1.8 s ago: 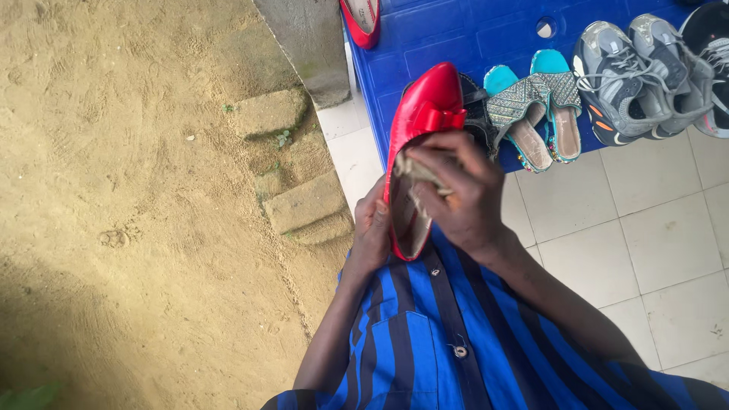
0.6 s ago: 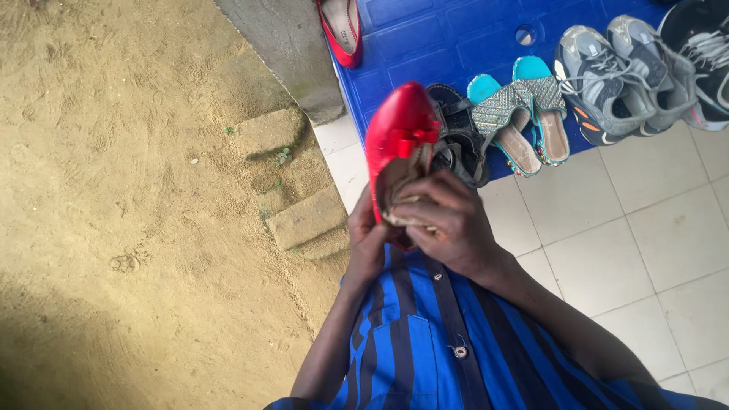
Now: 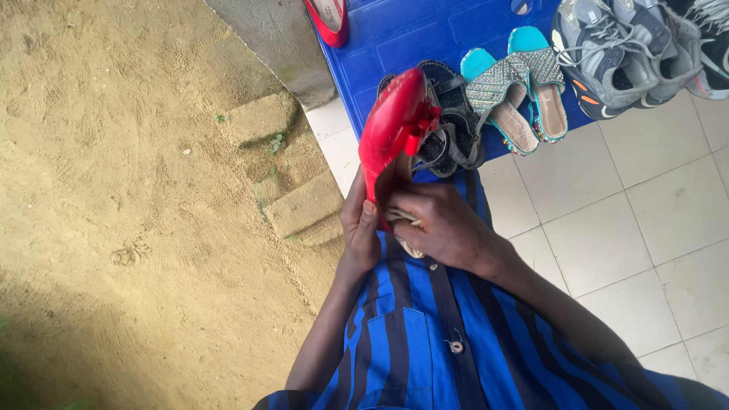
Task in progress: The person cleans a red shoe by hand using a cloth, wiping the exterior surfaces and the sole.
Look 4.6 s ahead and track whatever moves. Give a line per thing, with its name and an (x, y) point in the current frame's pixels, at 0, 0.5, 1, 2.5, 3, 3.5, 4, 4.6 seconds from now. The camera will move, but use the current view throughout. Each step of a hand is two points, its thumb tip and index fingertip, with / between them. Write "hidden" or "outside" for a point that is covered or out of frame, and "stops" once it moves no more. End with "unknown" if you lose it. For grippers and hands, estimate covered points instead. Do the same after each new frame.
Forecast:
red flat shoe with bow: (394, 150) (392, 150) (397, 140) (399, 159) (385, 164) (419, 186) (425, 185) (409, 165)
beige cloth: (404, 228) (408, 237) (394, 198) (418, 228) (419, 234) (474, 193) (476, 211) (465, 175)
left hand: (369, 205)/(370, 158) (373, 205)/(377, 157) (364, 190)/(380, 154) (379, 201)/(373, 160) (381, 218)/(380, 178) (425, 214)/(409, 154) (411, 217)/(406, 158) (421, 223)/(374, 156)
right hand: (394, 223)/(391, 212) (400, 221)/(403, 219) (399, 188)/(399, 167) (412, 230)/(406, 218) (420, 236)/(415, 222) (469, 200)/(477, 190) (476, 196)/(478, 172) (455, 185)/(465, 169)

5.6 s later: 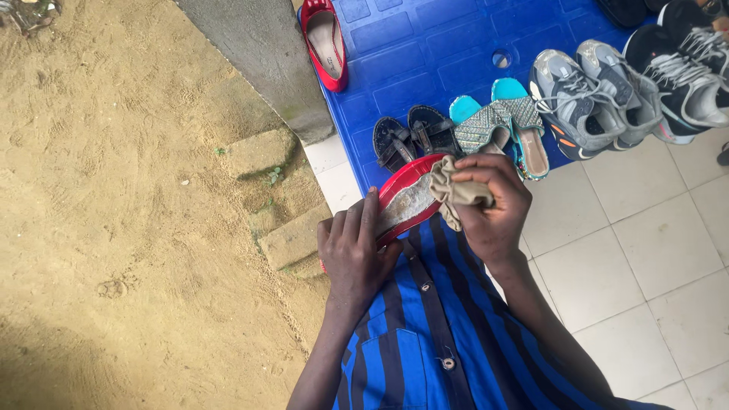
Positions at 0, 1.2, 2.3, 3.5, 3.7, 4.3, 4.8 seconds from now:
red flat shoe with bow: (403, 205) (417, 205) (423, 199) (421, 212) (430, 192) (422, 195) (415, 198)
beige cloth: (454, 191) (406, 264) (410, 249) (458, 201) (405, 242) (409, 244) (428, 228)
left hand: (395, 246)/(371, 188) (399, 240)/(388, 184) (415, 231)/(408, 182) (410, 260)/(399, 196) (413, 248)/(385, 190) (395, 237)/(383, 199) (414, 240)/(376, 208)
right hand: (449, 197)/(450, 183) (421, 259)/(406, 241) (416, 254)/(405, 239) (454, 209)/(459, 190) (406, 252)/(398, 241) (414, 256)/(406, 248) (434, 233)/(426, 222)

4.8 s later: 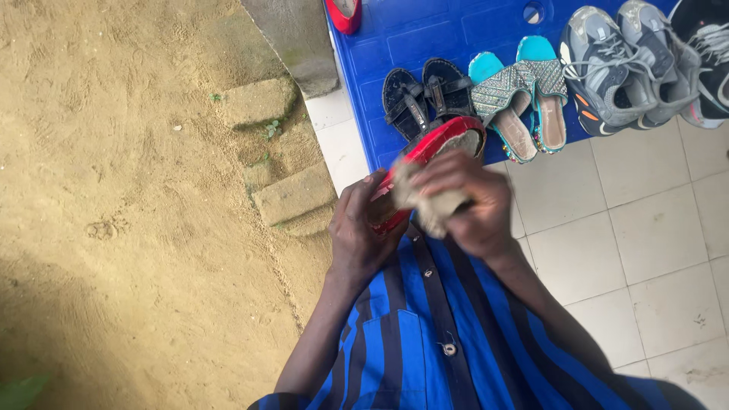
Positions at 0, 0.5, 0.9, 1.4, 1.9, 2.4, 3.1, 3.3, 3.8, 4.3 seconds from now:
red flat shoe with bow: (417, 165) (423, 167) (446, 166) (418, 158) (332, 137) (323, 142) (338, 141) (377, 130) (505, 143) (596, 203)
beige cloth: (428, 199) (461, 171) (408, 219) (396, 216) (384, 207) (358, 160) (367, 153) (376, 157) (399, 166) (399, 166)
left hand: (412, 211)/(374, 173) (420, 215)/(385, 164) (421, 216)/(397, 157) (409, 205)/(349, 151) (322, 177)/(316, 168) (312, 178)/(316, 171) (315, 174)/(326, 177) (339, 168)/(375, 169) (482, 201)/(492, 164) (566, 251)/(581, 214)
right hand: (434, 205)/(427, 192) (461, 182)/(458, 174) (405, 229)/(400, 216) (389, 218)/(388, 207) (374, 203)/(371, 196) (366, 166)/(356, 148) (377, 190)/(384, 149) (410, 175)/(407, 141) (505, 207)/(530, 156) (580, 264)/(601, 219)

